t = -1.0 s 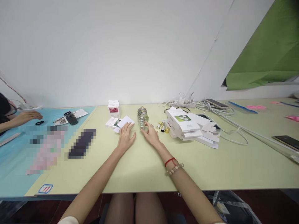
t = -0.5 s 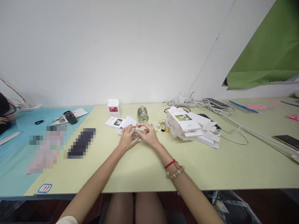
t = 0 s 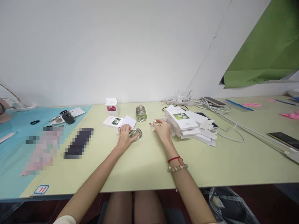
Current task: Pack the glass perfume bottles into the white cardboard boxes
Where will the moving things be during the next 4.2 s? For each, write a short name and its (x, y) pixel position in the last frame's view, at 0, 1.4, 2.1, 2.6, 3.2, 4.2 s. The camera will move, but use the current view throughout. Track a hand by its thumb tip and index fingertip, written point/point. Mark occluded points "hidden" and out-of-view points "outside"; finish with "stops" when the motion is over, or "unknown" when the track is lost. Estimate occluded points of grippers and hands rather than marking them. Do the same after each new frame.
green-patterned glass perfume bottle: (135, 134) (143, 125) (143, 121) stops
white cardboard insert: (128, 123) (130, 121) (130, 122) (130, 125) (130, 124) (150, 110)
left hand: (138, 134)/(132, 130) (137, 137)/(143, 132) (137, 135)/(136, 132) (137, 135)/(135, 128) (130, 128)/(129, 130) (122, 128)/(115, 119)
right hand: (154, 122)/(155, 121) (141, 128)/(143, 121) (148, 127)/(146, 125) (144, 131)/(143, 125) (140, 125)/(140, 125) (154, 119)/(165, 110)

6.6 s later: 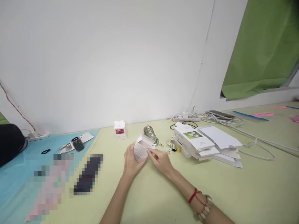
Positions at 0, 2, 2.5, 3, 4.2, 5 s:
white box with green picture: (143, 149) (140, 148) (140, 148) hidden (194, 129) (194, 129)
left hand: (145, 158)/(135, 143) (144, 157)/(133, 142) (141, 157)/(141, 143) (135, 151)/(125, 140) (131, 154)/(131, 149) (129, 139)/(114, 137)
right hand: (150, 153)/(146, 152) (147, 157)/(152, 139) (150, 156)/(151, 140) unknown

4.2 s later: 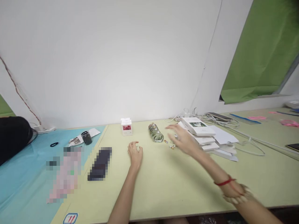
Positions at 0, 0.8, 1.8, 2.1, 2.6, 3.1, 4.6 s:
white box with red picture: (127, 128) (127, 128) (137, 138) (142, 142) (140, 140) (144, 140) (141, 142)
left hand: (139, 148)/(138, 143) (135, 135)/(121, 132) unknown
right hand: (169, 135)/(168, 131) (148, 152)/(147, 156) (146, 150)/(146, 152) (149, 143)/(147, 143) (144, 147)/(143, 139) (145, 146)/(148, 141) (142, 151)/(147, 154)

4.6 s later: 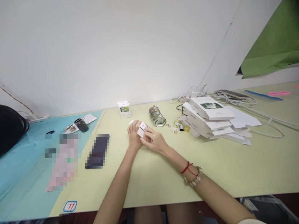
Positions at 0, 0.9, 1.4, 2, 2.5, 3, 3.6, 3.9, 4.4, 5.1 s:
white box with red picture: (141, 129) (142, 130) (140, 131) (138, 131) (142, 131) (140, 128) (130, 128) (116, 127) (121, 129) (121, 129)
left hand: (144, 131)/(141, 122) (146, 133)/(140, 123) (145, 132)/(136, 122) (144, 132)/(136, 123) (147, 133)/(140, 123) (146, 135)/(146, 124) (130, 132)/(131, 120) (127, 132)/(123, 119) (152, 135)/(150, 127) (153, 134)/(151, 126)
right hand: (142, 139)/(147, 142) (148, 130)/(146, 130) (145, 134)/(144, 130) (143, 136)/(143, 135) (144, 132)/(147, 135) (147, 131)/(146, 135) (155, 124)/(156, 126) (153, 126)/(153, 125) (151, 127)/(151, 125) (155, 123)/(154, 122)

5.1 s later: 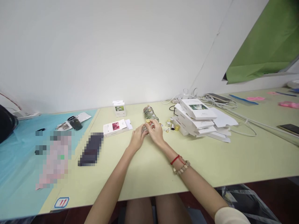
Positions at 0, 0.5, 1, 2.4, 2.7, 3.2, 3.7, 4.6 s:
pink-patterned glass perfume bottle: (145, 129) (146, 130) (144, 131) (154, 123) stops
small gold bottle cap: (150, 123) (163, 119) (165, 120) hidden hidden hidden hidden hidden
left hand: (147, 132)/(145, 125) (146, 133)/(145, 126) (147, 134)/(141, 133) (142, 133)/(140, 126) (127, 129)/(121, 122) (125, 132)/(119, 125) (128, 132)/(122, 125) (128, 132)/(122, 125)
right hand: (148, 122)/(148, 121) (161, 121)/(163, 118) (162, 120)/(162, 118) (143, 129)/(140, 129) (160, 120)/(159, 119) (162, 125)/(162, 125) (163, 125)/(162, 123) (167, 119)/(166, 116)

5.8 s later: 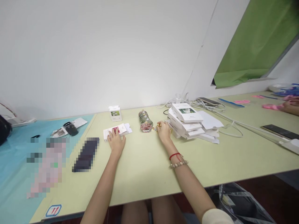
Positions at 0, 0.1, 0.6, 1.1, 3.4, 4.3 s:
white box with red picture: (115, 131) (115, 131) (121, 132) (125, 131) (134, 149) (191, 107)
left hand: (123, 137)/(118, 130) (123, 136)/(118, 130) (127, 135)/(116, 128) (132, 135)/(122, 124) (129, 132)/(145, 142) (121, 132)/(124, 132)
right hand: (158, 126)/(158, 124) (159, 127)/(158, 123) (148, 125)/(145, 123) (135, 133)/(136, 123) (143, 150)/(133, 129) (155, 119)/(152, 114)

